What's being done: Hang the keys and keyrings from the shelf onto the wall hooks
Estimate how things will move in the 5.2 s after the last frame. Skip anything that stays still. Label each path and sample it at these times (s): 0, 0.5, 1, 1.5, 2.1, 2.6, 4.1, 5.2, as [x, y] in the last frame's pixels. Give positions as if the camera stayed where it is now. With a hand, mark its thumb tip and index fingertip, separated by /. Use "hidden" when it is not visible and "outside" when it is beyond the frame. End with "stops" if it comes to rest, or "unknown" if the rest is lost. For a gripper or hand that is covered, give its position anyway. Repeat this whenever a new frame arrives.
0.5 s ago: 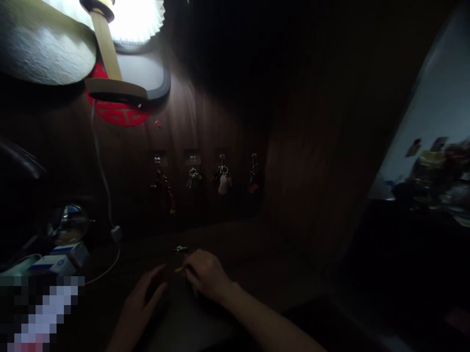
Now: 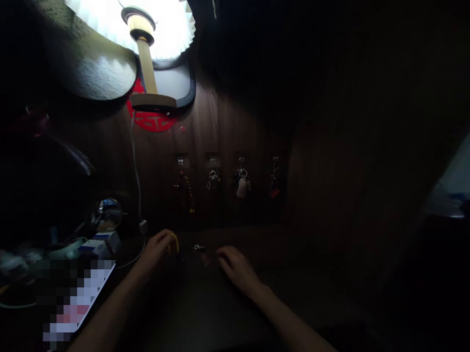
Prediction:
keys with yellow loop: [175, 244] [170, 190] [176, 182] [181, 183] [168, 183] [172, 182] [181, 183] [181, 183]
silver key with reddish tag: [203, 254] [203, 254] [203, 254] [203, 254] [203, 254] [203, 254] [203, 254] [187, 275]
left hand: [175, 235]/[176, 240] [171, 180]/[174, 183] [177, 180]/[179, 176] [182, 183]/[182, 179] [169, 179]/[171, 178] [173, 178]/[174, 175] [177, 256]/[184, 250] [177, 271]/[177, 270]
right hand: [222, 259]/[215, 256] [237, 257]/[231, 258] stops

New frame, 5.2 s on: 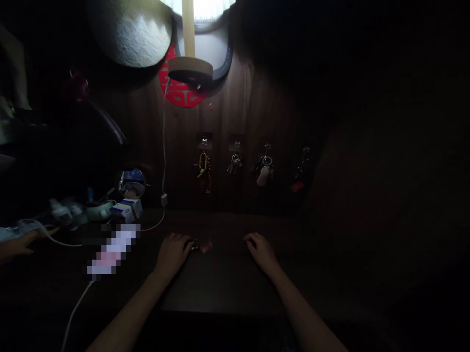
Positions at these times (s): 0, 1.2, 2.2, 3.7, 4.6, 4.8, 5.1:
silver key with reddish tag: [203, 247] [200, 249] [215, 244] [196, 169] [197, 169] [198, 173] [199, 172]
left hand: [193, 243]/[193, 242] [194, 245]/[197, 246] [209, 244]/[212, 234] [201, 159]/[199, 157] stops
right hand: [248, 242]/[243, 242] [206, 247]/[201, 241] [218, 238]/[216, 240] [258, 240]/[254, 244] stops

